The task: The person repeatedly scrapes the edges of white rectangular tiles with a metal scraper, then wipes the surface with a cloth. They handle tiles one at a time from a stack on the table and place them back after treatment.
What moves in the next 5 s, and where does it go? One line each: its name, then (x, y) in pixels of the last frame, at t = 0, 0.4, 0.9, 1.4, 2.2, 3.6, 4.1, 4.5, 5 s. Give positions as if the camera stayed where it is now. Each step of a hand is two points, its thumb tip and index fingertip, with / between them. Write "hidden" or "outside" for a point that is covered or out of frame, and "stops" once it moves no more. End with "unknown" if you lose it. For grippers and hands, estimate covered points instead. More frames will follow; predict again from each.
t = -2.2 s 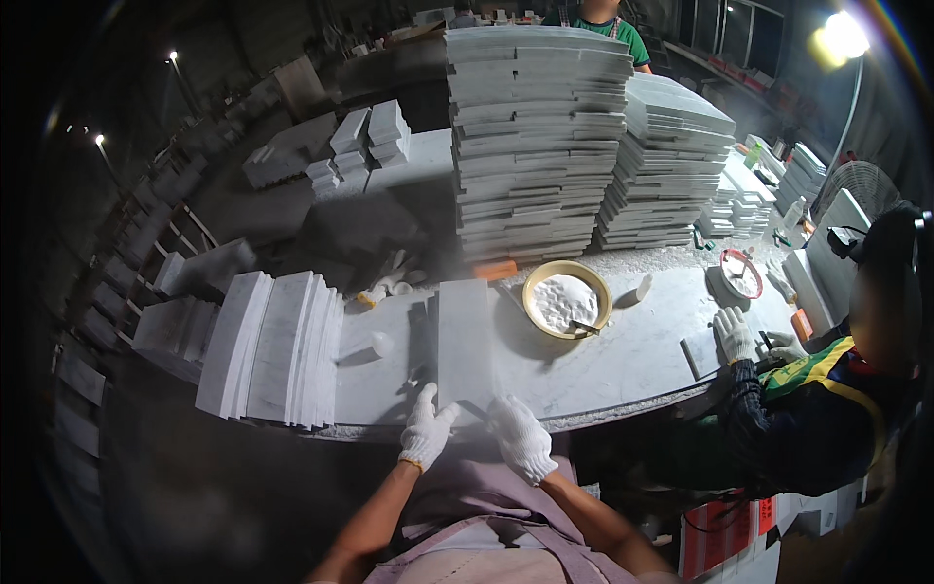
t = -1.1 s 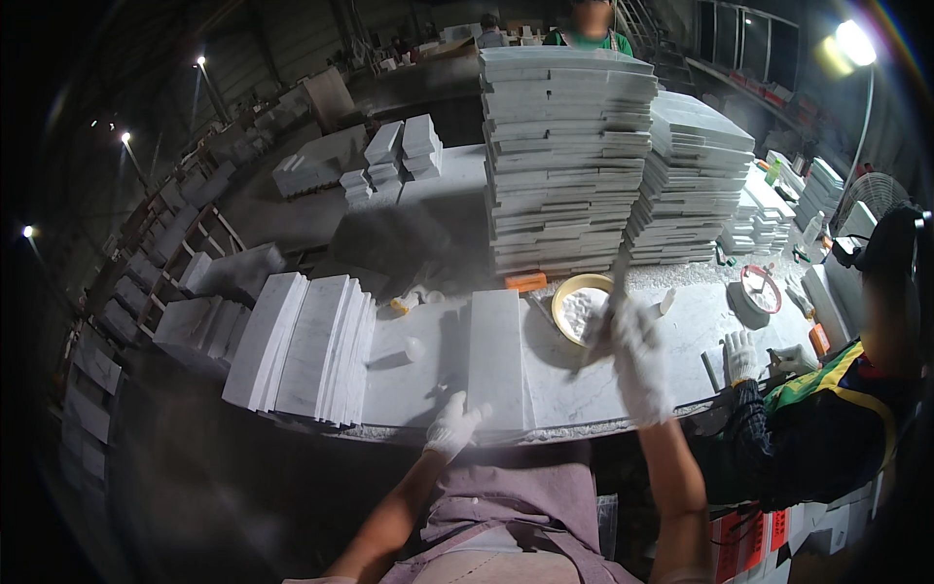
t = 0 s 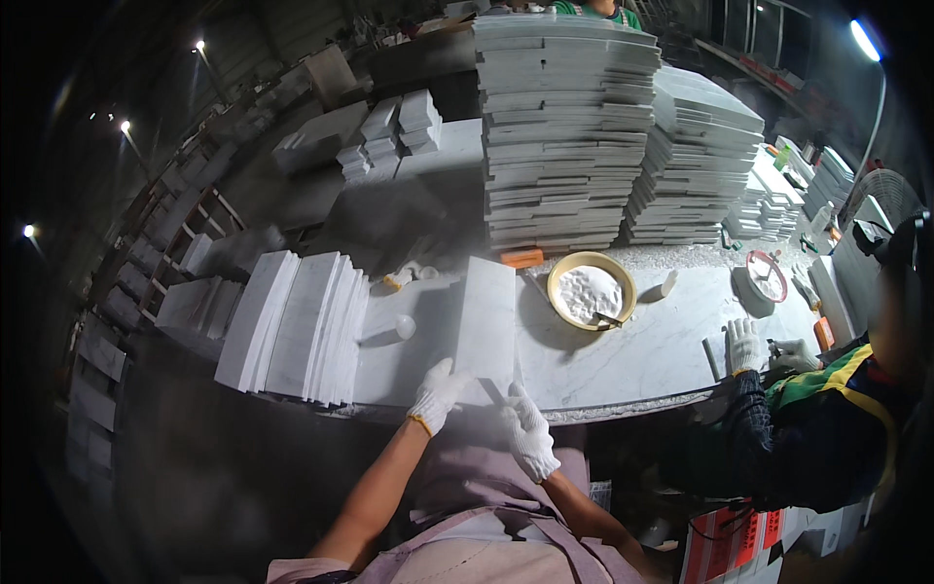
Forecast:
white marble tile: (487, 327) (488, 329) (409, 331) (308, 323) (307, 324) (304, 315) stops
metal scraper: (518, 377) (540, 412) (573, 418) (545, 423) (536, 425) (538, 430) (533, 429) (590, 403) (770, 361)
left hand: (471, 371)/(452, 362) (464, 358)/(458, 356) (371, 373)/(373, 369) (277, 353)/(286, 349) (270, 360)/(271, 356) (317, 379)/(312, 357) (303, 366)/(300, 349) stops
right hand: (505, 410)/(503, 399) (545, 429)/(540, 424) (573, 438)/(567, 435) (547, 441)/(542, 440) (539, 443)/(534, 442) (542, 447)/(538, 445) (542, 439)/(532, 437) (589, 422)/(584, 415) (747, 389)/(743, 369)

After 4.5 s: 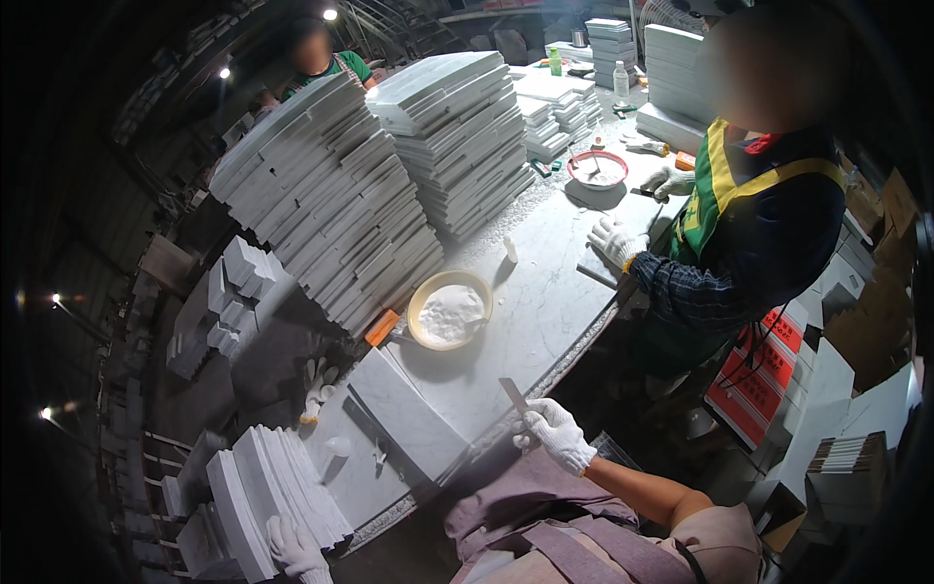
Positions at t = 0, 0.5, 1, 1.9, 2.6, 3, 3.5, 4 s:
metal scraper: (515, 397) (625, 244) (487, 448) (547, 436) (516, 395) (480, 399) (490, 404) (423, 397)
left hand: (297, 529)/(283, 517) (297, 531)/(287, 522) (295, 530)/(286, 521) (469, 434)/(446, 405) (527, 491)/(515, 457) (536, 500)/(537, 503) (488, 484)/(484, 472) (424, 440)/(401, 432)
right hand: (526, 413)/(520, 409) (623, 285)/(607, 272) (504, 457)/(496, 460) (559, 448)/(557, 448) (524, 414)/(518, 415) (490, 422)/(485, 420) (498, 418)/(493, 417) (438, 403)/(440, 402)

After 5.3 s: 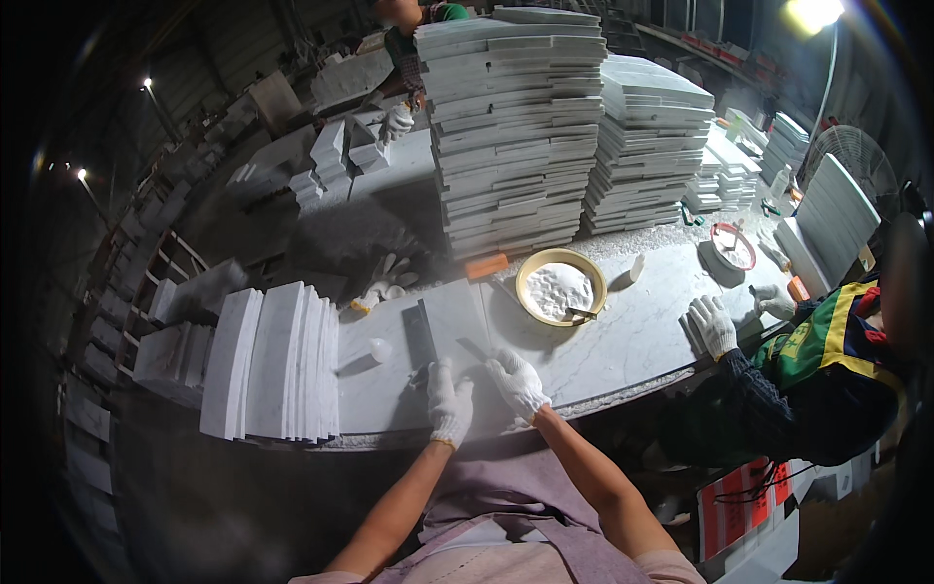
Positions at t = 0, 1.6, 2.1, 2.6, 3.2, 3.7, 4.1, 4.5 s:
metal scraper: (476, 350) (532, 418) (534, 421) (546, 421) (546, 422) (541, 423) (548, 421) (713, 375)
left hand: (466, 382)/(445, 362) (506, 473)/(514, 470) (511, 457)/(517, 451) (516, 463)/(526, 451) (516, 455)/(520, 445) (525, 460)/(527, 443) (511, 468)/(520, 456) (522, 464)/(524, 460)
right hand: (490, 362)/(492, 365) (542, 432)/(533, 432) (544, 436)/(533, 435) (551, 437)/(545, 438) (549, 439)/(543, 438) (545, 439)/(540, 438) (553, 437)/(547, 437) (698, 401)/(694, 392)

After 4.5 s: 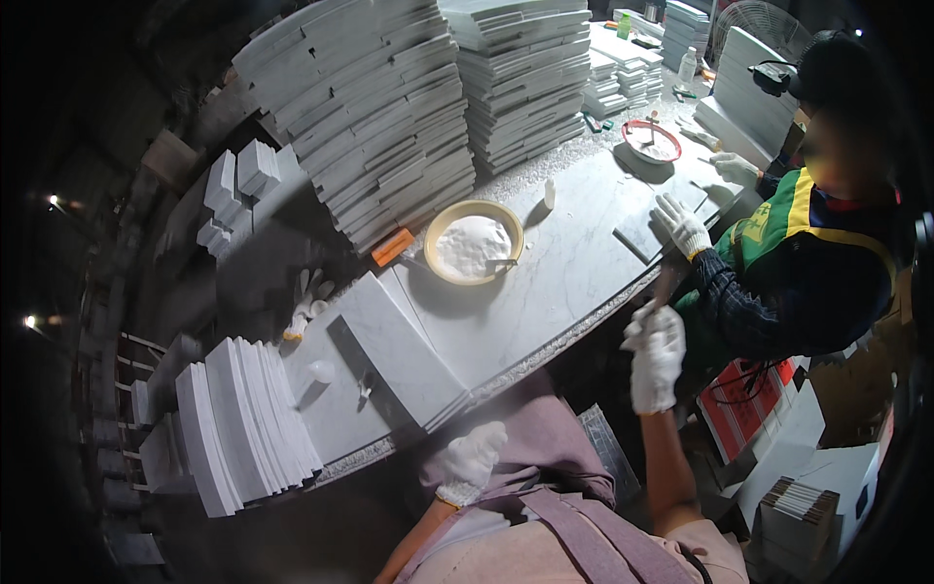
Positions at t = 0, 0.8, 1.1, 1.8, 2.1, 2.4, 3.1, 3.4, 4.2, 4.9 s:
metal scraper: (665, 286) (569, 347) (661, 307) (778, 303) (806, 318) (752, 248) (534, 321) (511, 345) (461, 328) (444, 336)
left hand: (497, 437)/(499, 431) (519, 434)/(515, 426) (510, 441)/(508, 431) (517, 431)/(512, 420) (525, 436)/(522, 424) (522, 434)/(521, 424) (505, 431)/(501, 423) (497, 435)/(495, 428) (448, 409)/(411, 385) (454, 416)/(412, 388)
right hand: (657, 319)/(650, 310) (577, 363)/(572, 361) (664, 317)/(655, 308) (777, 321)/(777, 298) (804, 339)/(807, 312) (756, 264)/(747, 247) (533, 346)/(528, 349) (516, 367)/(513, 369) (476, 341)/(474, 339) (463, 345)/(459, 336)

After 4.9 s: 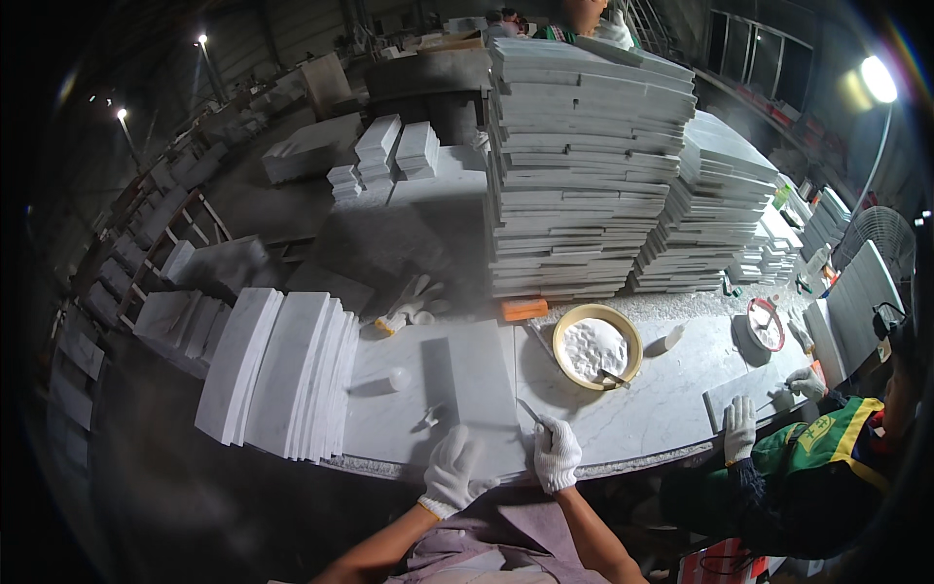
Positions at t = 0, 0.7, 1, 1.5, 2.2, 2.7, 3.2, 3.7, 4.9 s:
metal scraper: (530, 412) (523, 419) (523, 422) (525, 414) (524, 408) (606, 404) (614, 361) (602, 372) (584, 365)
left hand: (498, 482)/(477, 440) (487, 484)/(481, 446) (484, 480)/(484, 449) (481, 479)/(481, 448) (480, 469)/(481, 434) (456, 482)/(448, 473) (475, 489)/(469, 484) (473, 487)/(474, 475) (474, 490)/(473, 476)
right hand: (541, 428)/(543, 419) (535, 436)/(538, 431) (534, 439)/(537, 435) (536, 434)/(537, 431) (534, 427)/(534, 426) (611, 423)/(603, 422) (623, 381)/(620, 376) (604, 378)/(605, 372) (597, 368)/(593, 369)

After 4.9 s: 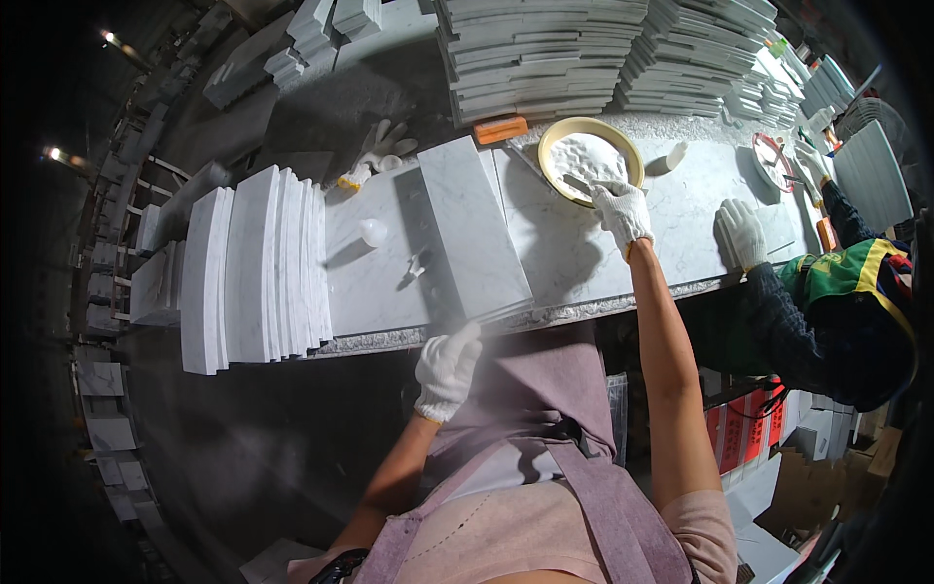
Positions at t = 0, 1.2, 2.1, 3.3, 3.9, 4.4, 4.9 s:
metal scraper: (579, 185) (503, 290) (555, 320) (509, 308) (492, 294) stops
small translucent plastic bottle: (372, 232) (372, 232) (376, 236) (389, 266) stops
left hand: (478, 345)/(474, 329) (469, 339)/(464, 324) (393, 237)/(365, 236) (408, 261)/(385, 257) stops
right hand: (595, 188)/(591, 190) (530, 306)/(527, 290) (548, 343)/(538, 343) (528, 330)/(510, 296) (511, 316)/(501, 288) stops

